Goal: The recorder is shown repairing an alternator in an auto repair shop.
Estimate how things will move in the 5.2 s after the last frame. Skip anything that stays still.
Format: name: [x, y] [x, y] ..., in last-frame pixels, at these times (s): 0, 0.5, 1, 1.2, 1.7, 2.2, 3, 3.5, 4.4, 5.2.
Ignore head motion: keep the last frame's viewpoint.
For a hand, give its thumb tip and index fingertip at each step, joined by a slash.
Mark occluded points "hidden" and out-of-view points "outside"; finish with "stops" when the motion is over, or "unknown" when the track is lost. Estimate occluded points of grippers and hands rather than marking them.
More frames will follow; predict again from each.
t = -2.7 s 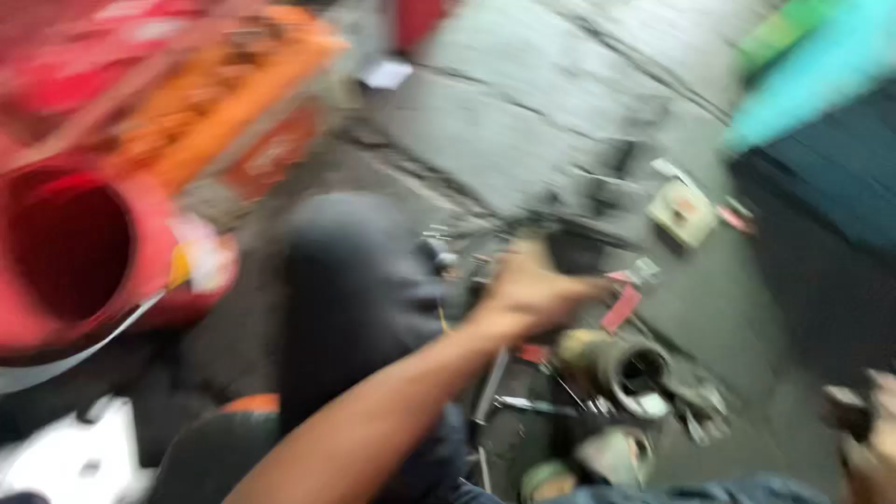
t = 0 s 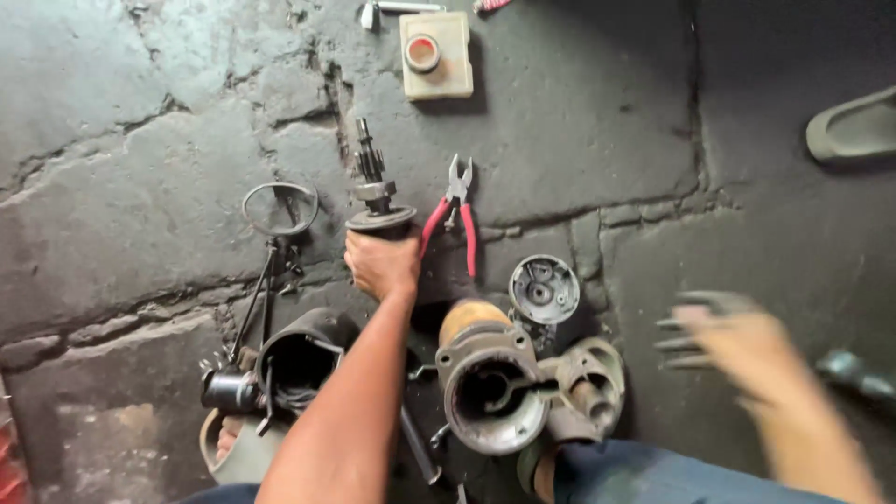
armature with pinion gear: [382, 238] [382, 234] [388, 236] [387, 236] [379, 241] [300, 323] outside outside outside outside
round metal end cap: [543, 290] [555, 260] [539, 276] [532, 276] [788, 324] outside outside outside outside outside
left hand: [414, 226]/[358, 230] [408, 223]/[356, 230] [417, 229]/[363, 235] [416, 231]/[362, 237] [394, 215]/[369, 222] [175, 269]/[316, 231] outside outside outside outside
right hand: [687, 311]/[690, 304] [542, 282]/[570, 264] [524, 316]/[547, 272] [513, 314]/[530, 245] [764, 348]/[779, 289] outside outside outside outside outside/[664, 432]

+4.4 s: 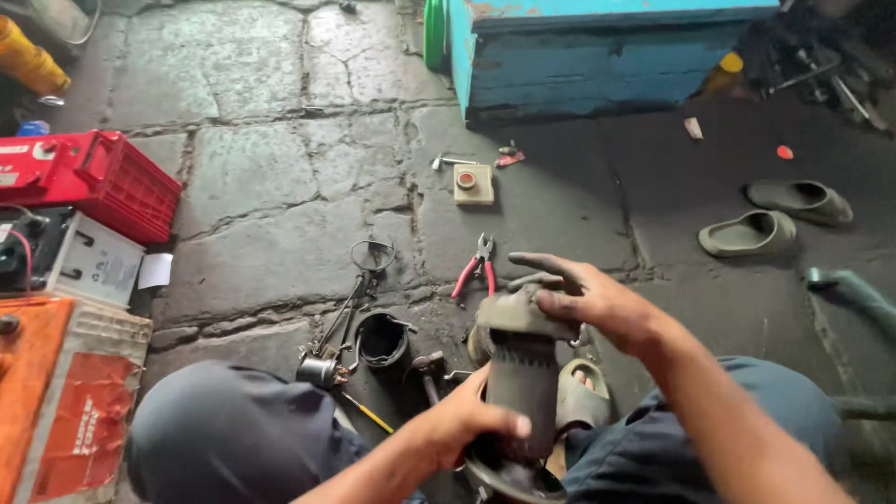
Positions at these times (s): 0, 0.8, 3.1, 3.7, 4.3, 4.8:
armature with pinion gear: [521, 406] [515, 430] hidden [528, 444] [457, 401] [445, 369]
round metal end cap: [528, 315] [526, 313] [574, 314] [557, 283] [601, 341] [598, 327]
left hand: [519, 417]/[538, 370] [523, 448]/[529, 393] unknown
right hand: [544, 308]/[513, 277] [540, 345]/[542, 292] [551, 354]/[530, 311] [575, 295]/[554, 278] [614, 345]/[607, 343] [730, 246]/[780, 247]

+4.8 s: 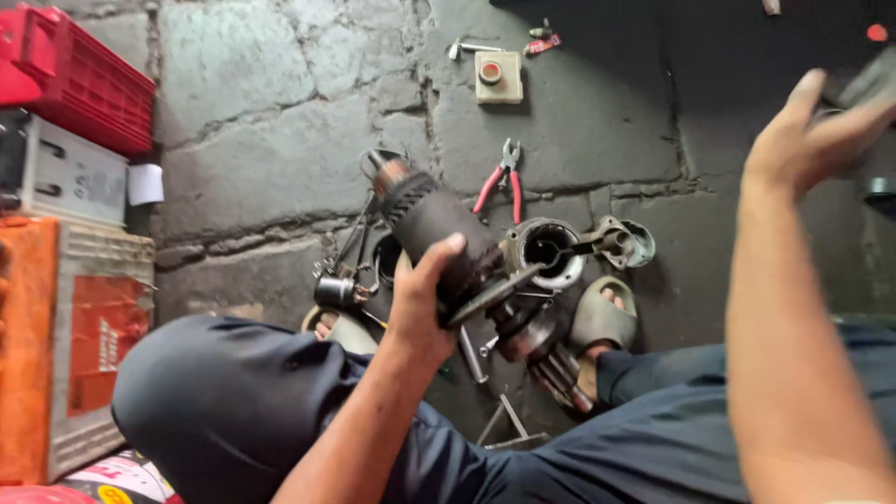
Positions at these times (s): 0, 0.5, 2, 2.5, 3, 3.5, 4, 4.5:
armature with pinion gear: [455, 259] [462, 270] [498, 265] [494, 245] [492, 267] [490, 256] [469, 253] [447, 239]
left hand: [455, 239]/[458, 224] [434, 204]/[479, 205] [470, 215]/[480, 199] [457, 213]/[465, 205] [455, 213]/[463, 201] [235, 178]/[272, 155] [157, 225]/[218, 196] [201, 206]/[266, 184]
right hand: [805, 112]/[871, 111] [523, 294]/[510, 214] unknown

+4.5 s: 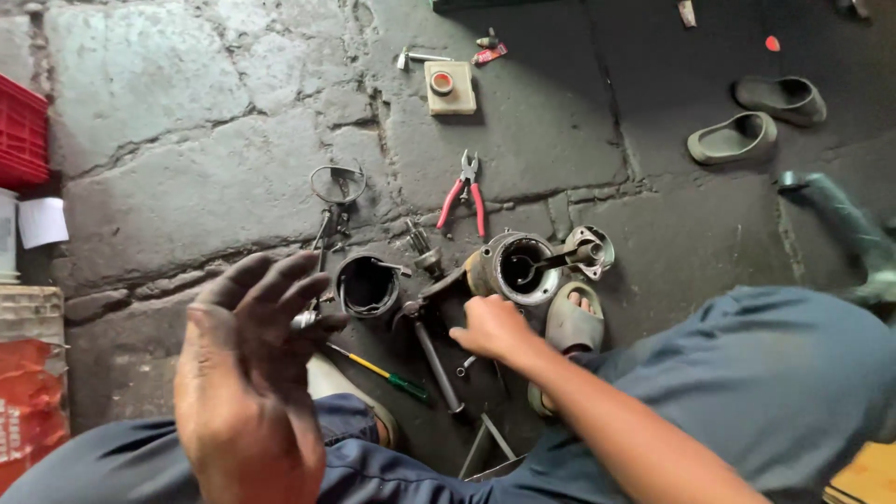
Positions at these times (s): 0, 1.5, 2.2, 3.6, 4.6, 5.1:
solenoid plunger with fork lever: [585, 252] [592, 266] [543, 280] [553, 273] [547, 279] [568, 301]
left hand: [188, 308]/[255, 262] [556, 311]/[559, 291] [503, 288]/[511, 295] [522, 316]/[526, 285] [499, 286]/[508, 285] unknown
right hand: [459, 328]/[481, 314] [624, 236]/[605, 260] [589, 283]/[566, 261] [565, 272]/[553, 261] [556, 304]/[532, 269] [579, 316]/[560, 285]

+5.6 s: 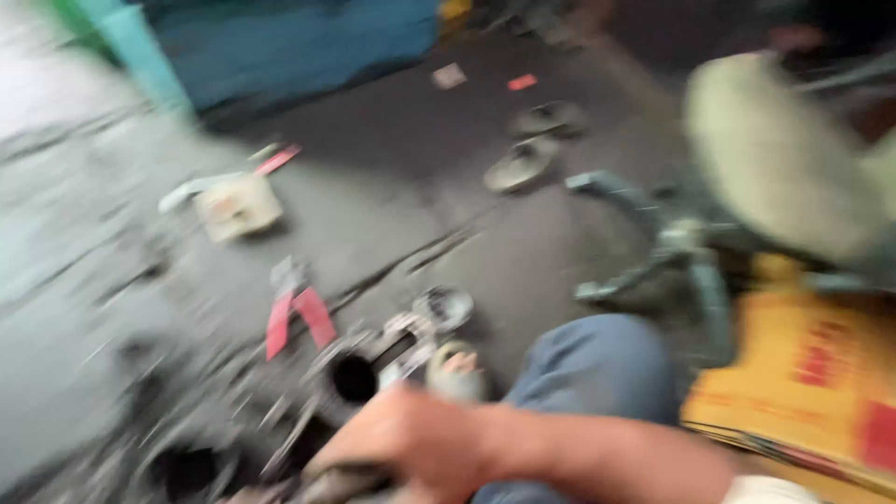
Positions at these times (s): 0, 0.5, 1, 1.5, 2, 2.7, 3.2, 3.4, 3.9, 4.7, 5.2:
solenoid plunger with fork lever: [375, 440] [395, 468] [400, 412] [301, 332] [280, 346] stops
right hand: [362, 491]/[345, 472] outside/[342, 475] [378, 454]/[355, 423] [310, 340]/[280, 340] [277, 304]/[266, 291] [411, 255]/[409, 228] [380, 264]/[375, 234] [378, 253]/[373, 225] [381, 244]/[378, 216] [351, 278]/[344, 231] [418, 285]/[402, 251]

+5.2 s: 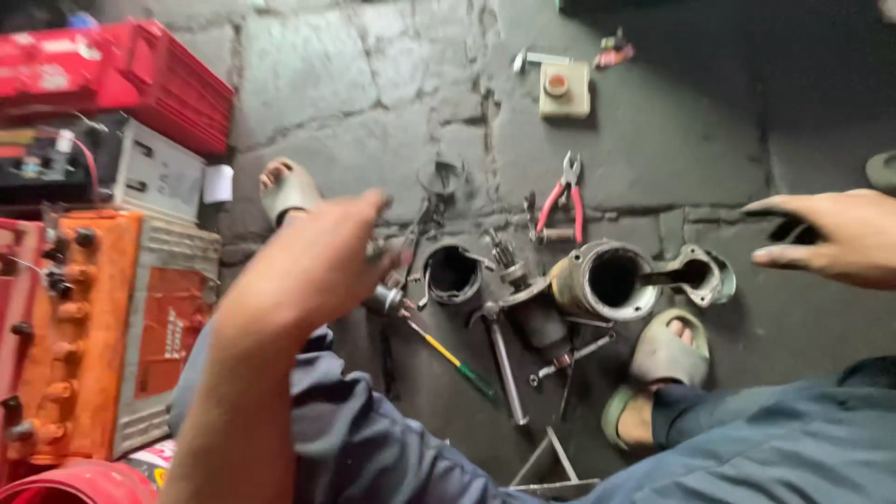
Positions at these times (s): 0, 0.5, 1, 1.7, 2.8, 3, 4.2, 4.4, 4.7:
cast metal drive-end housing: [623, 279] [623, 279] [623, 279] [605, 295] [679, 158] [642, 132] [474, 189] [469, 198] [493, 183]
left hand: [403, 258]/[377, 220] [415, 314]/[406, 245] [428, 319]/[420, 252] [431, 320]/[432, 253] [438, 354]/[417, 315] [459, 391]/[444, 369] [256, 210]/[239, 210] stops
right hand: [753, 259]/[749, 212] [788, 282]/[778, 228] [837, 291]/[826, 238] [669, 346]/[641, 256] [766, 203]/[769, 150] [731, 168]/[727, 127] [452, 181]/[446, 172] [434, 192]/[426, 183] [446, 190]/[438, 175]

